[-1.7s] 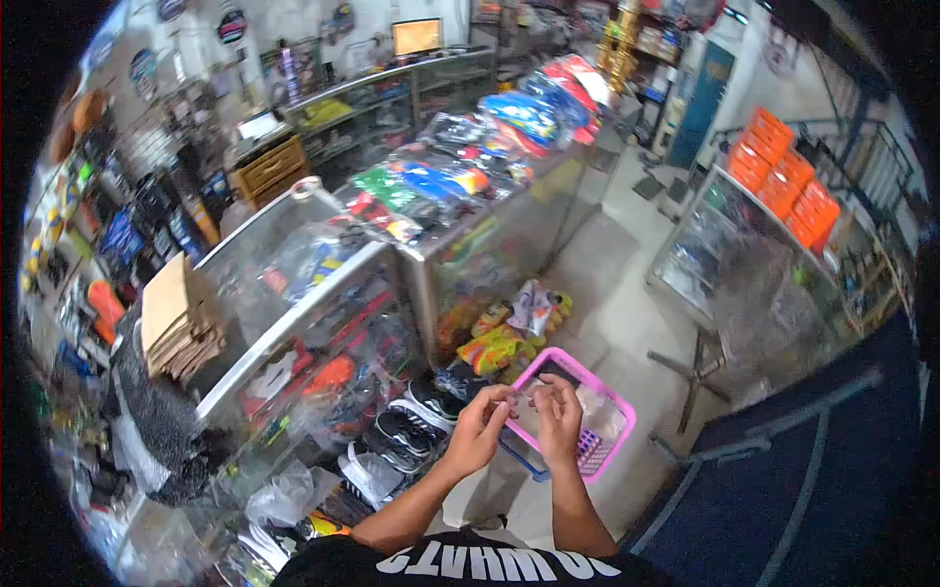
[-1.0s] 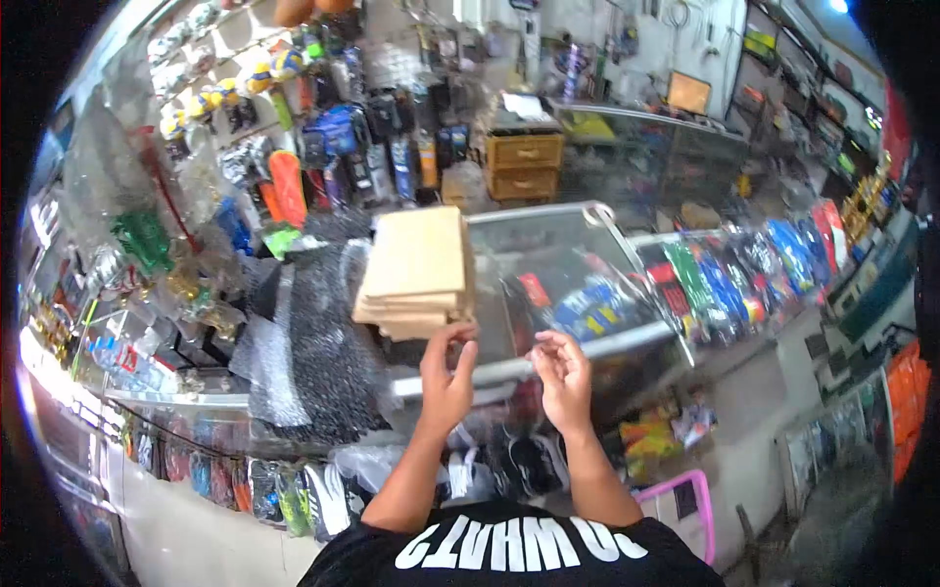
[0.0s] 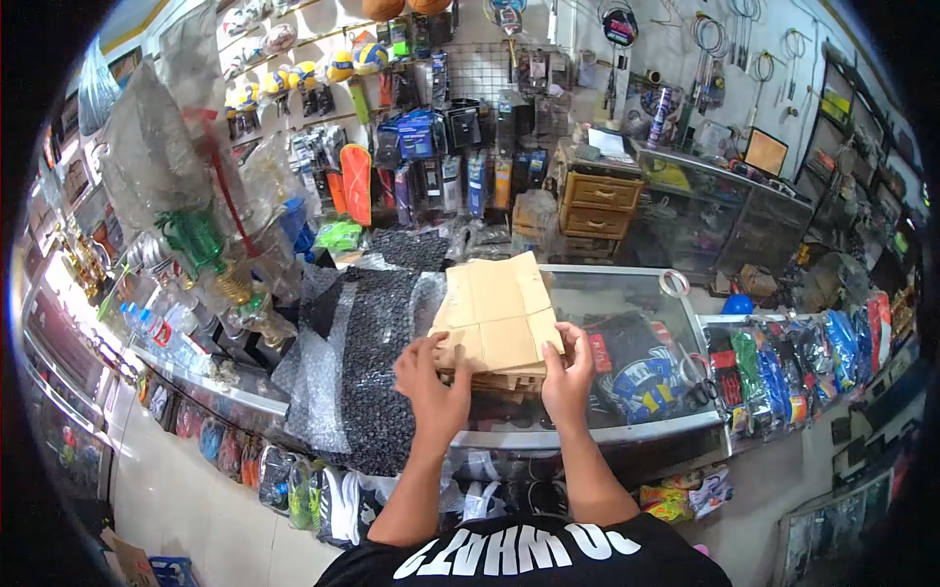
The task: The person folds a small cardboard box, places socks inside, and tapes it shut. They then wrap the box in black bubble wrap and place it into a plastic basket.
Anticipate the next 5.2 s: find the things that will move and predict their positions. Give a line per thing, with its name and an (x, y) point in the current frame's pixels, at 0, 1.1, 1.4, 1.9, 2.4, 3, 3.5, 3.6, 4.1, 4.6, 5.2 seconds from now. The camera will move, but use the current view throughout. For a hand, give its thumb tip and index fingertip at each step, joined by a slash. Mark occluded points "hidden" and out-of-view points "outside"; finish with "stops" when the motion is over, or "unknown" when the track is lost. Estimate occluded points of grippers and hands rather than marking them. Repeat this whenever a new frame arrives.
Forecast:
small cardboard box: (499, 313) (646, 357) (636, 360) (634, 361) (633, 363) (627, 349) (629, 338) (628, 337) (619, 337) (610, 338) (610, 338)
left hand: (462, 366)/(441, 336) (625, 360)/(603, 324) (624, 360)/(602, 325) (626, 369)/(614, 332) (625, 363)/(617, 343) (631, 363)/(616, 324) (629, 360)/(629, 335) (632, 361)/(628, 336) (619, 356)/(619, 334) (676, 391)/(682, 380) (679, 379)/(678, 373)
right hand: (548, 342)/(557, 326) (693, 367)/(711, 334) (664, 383)/(694, 335) (680, 379)/(687, 337) (679, 377)/(671, 352) (645, 382)/(667, 344) (638, 394)/(649, 352) (636, 395)/(644, 353) (660, 372)/(666, 355) (703, 392)/(714, 373) (697, 391)/(712, 371)

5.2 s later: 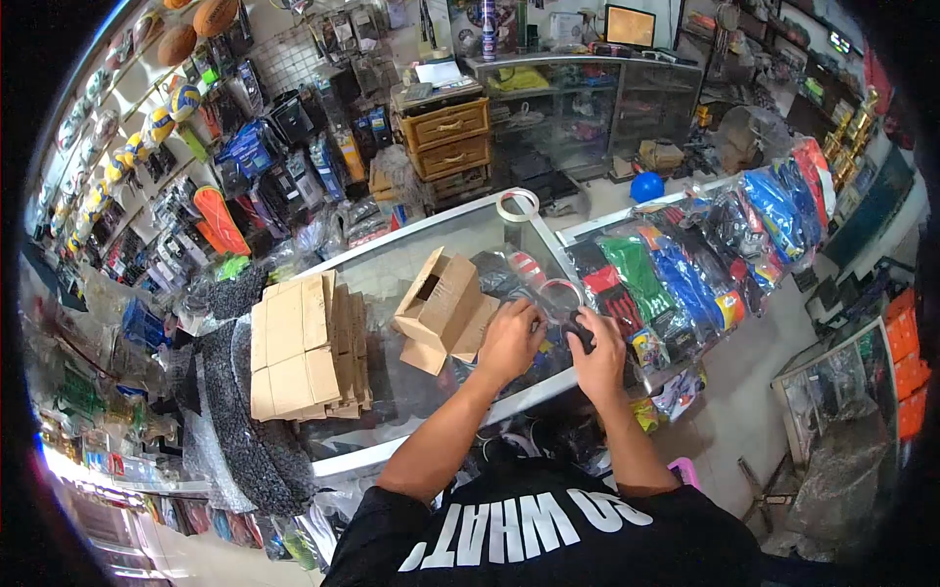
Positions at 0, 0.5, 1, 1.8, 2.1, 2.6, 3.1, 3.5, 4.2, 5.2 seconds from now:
black-handled scissors: (576, 329) (568, 318) (578, 315) (551, 383) (550, 377) (544, 382) (582, 367) (567, 325) (566, 309) (564, 315)
left hand: (543, 327)/(539, 320) (532, 326)/(526, 318) (537, 322)/(523, 321) (526, 320)/(518, 316) (525, 320)/(517, 316) (535, 324)/(523, 297) (526, 317)/(515, 291) (527, 322)/(518, 292) (527, 320)/(515, 296) (442, 321)/(434, 316)
right hand: (571, 335)/(581, 306) (560, 329)/(571, 302) (568, 324)/(578, 296) (544, 364)/(539, 383) (541, 362)/(535, 378) (530, 373)/(527, 387) (571, 376)/(581, 370) (563, 335)/(570, 302) (563, 328)/(573, 329) (455, 302)/(455, 299)

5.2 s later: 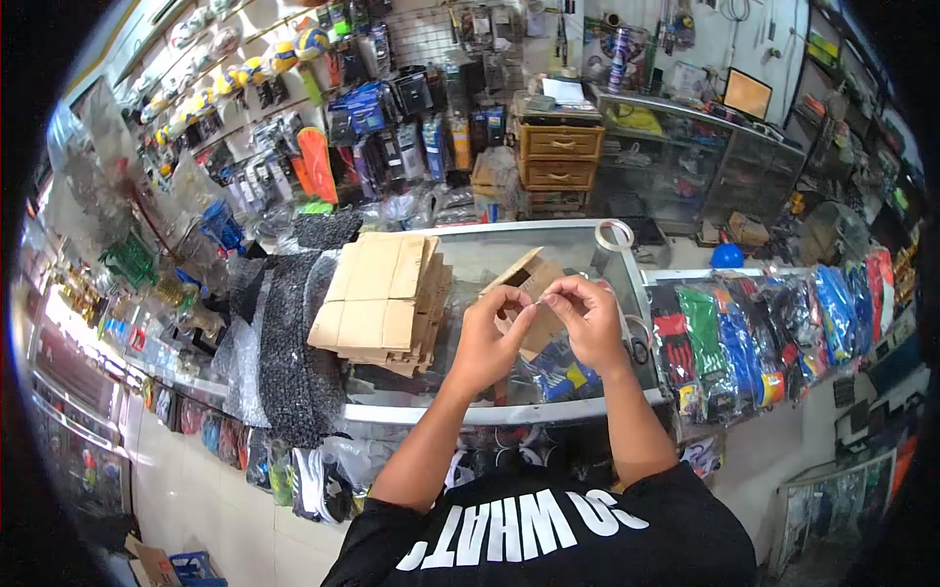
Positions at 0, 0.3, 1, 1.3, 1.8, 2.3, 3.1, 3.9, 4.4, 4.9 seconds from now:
left hand: (531, 310)/(525, 304) (516, 303)/(512, 299) (513, 302)/(509, 294) (497, 295)/(497, 276) (514, 313)/(502, 288) (504, 311)/(495, 287) (510, 315)/(499, 303) (497, 310)/(493, 302) (482, 310)/(483, 283) (497, 325)/(479, 273)
right hand: (547, 297)/(547, 295) (542, 289)/(527, 282) (531, 295)/(533, 297) (565, 271)/(558, 281) (529, 295)/(531, 289) (511, 305)/(514, 295) (518, 311)/(510, 301) (510, 332)/(503, 306) (536, 295)/(533, 277) (546, 287)/(554, 271)

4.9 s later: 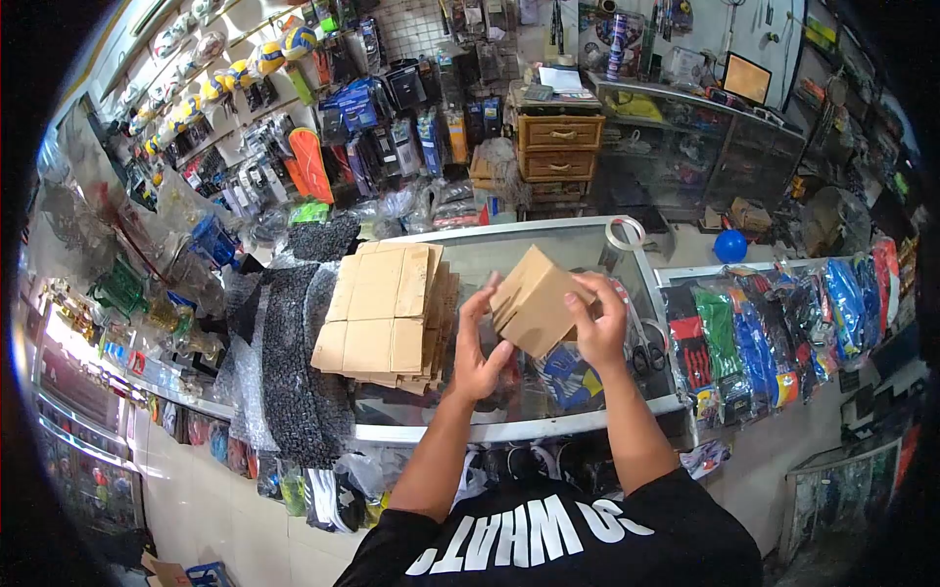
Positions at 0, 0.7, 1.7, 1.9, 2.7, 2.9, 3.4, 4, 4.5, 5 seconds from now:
packaged green socks: (718, 335) (718, 335) (718, 335) (718, 335) (718, 335) (718, 335) (722, 329) (595, 330) (568, 386) (567, 404)
left hand: (514, 343)/(491, 287) (512, 328)/(504, 287) (497, 319)/(483, 295) (509, 311)/(504, 296) (724, 432)/(753, 392) (717, 426)/(748, 393) (722, 358)/(746, 346) (606, 340)/(585, 286) (557, 335)/(569, 310) (540, 365)/(591, 347)
right hand: (563, 299)/(570, 281) (574, 302)/(577, 316) (596, 284)/(605, 270) (617, 274)/(622, 266) (762, 398)/(766, 393) (763, 410)/(768, 403) (736, 368)/(782, 332) (641, 363)/(658, 328) (587, 352)/(582, 328) (598, 344)/(591, 324)

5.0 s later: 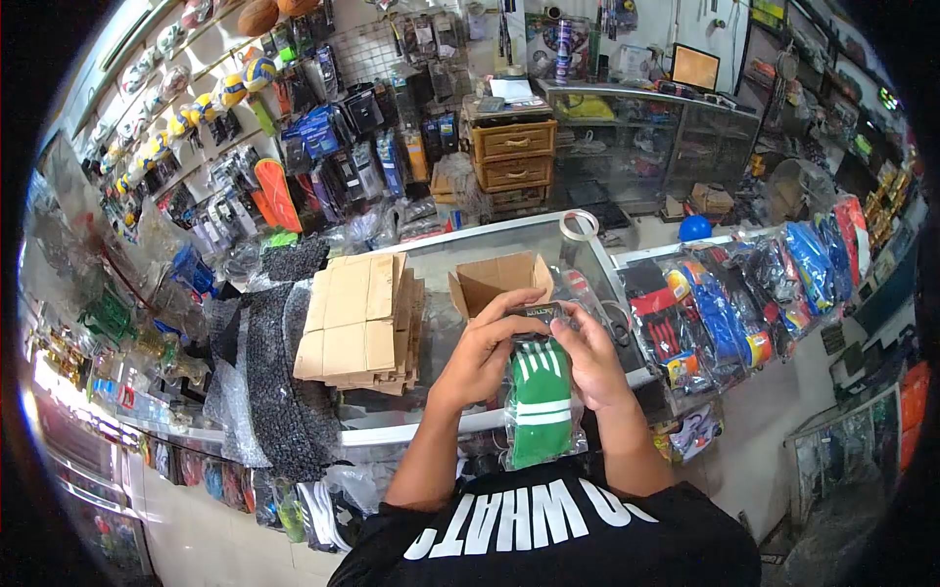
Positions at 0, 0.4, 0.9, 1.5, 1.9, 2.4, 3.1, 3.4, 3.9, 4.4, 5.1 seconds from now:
packaged green socks: (539, 387) (528, 382) (511, 377) (499, 349) (501, 297) (495, 266) (499, 296) (490, 291) (496, 288) (509, 279) (509, 279)
left hand: (503, 346)/(546, 322) (497, 359)/(476, 286) (463, 347)/(504, 335) (480, 338)/(471, 300) (483, 315)/(490, 283) (487, 284)/(491, 258) (482, 295)/(488, 284) (470, 283)/(471, 273) (466, 292)/(459, 261) (480, 293)/(476, 266) (470, 287)/(480, 281)
right hand: (554, 321)/(547, 305) (533, 336)/(543, 302) (532, 344)/(529, 334) (551, 336)/(519, 324) (551, 273)/(511, 264) (506, 255)/(506, 235) (513, 292)/(499, 277) (507, 304)/(489, 294) (508, 308)/(494, 296) (548, 272)/(535, 249) (520, 295)/(505, 286)

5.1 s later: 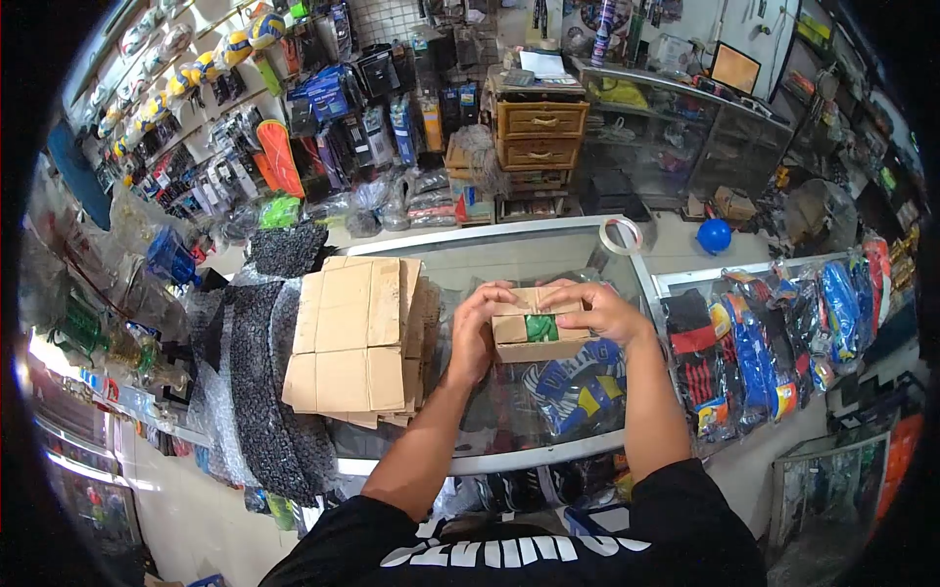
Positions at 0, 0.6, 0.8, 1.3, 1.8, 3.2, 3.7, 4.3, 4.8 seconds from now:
black-handled scissors: hidden hidden hidden (647, 369) (651, 373) (662, 378) (627, 443) (618, 434) (666, 367)
clear tape roll: (650, 352) (650, 352) (650, 352) (650, 352) (651, 353) (672, 369) stops
left hand: (498, 311)/(510, 303) (529, 320)/(515, 293) (527, 317)/(515, 293) (617, 398)/(630, 395) (617, 365)/(630, 325) (613, 373)/(613, 352) (608, 370)/(615, 336) (611, 362)/(614, 331) (627, 372)/(636, 339)
right hand: (557, 327)/(540, 312) (568, 293)/(554, 297) (566, 312)/(560, 303) (643, 382)/(657, 365) (654, 384)/(667, 368) (652, 397)/(661, 383) (635, 435)/(616, 442) (614, 433)/(624, 420) (659, 387)/(666, 388)

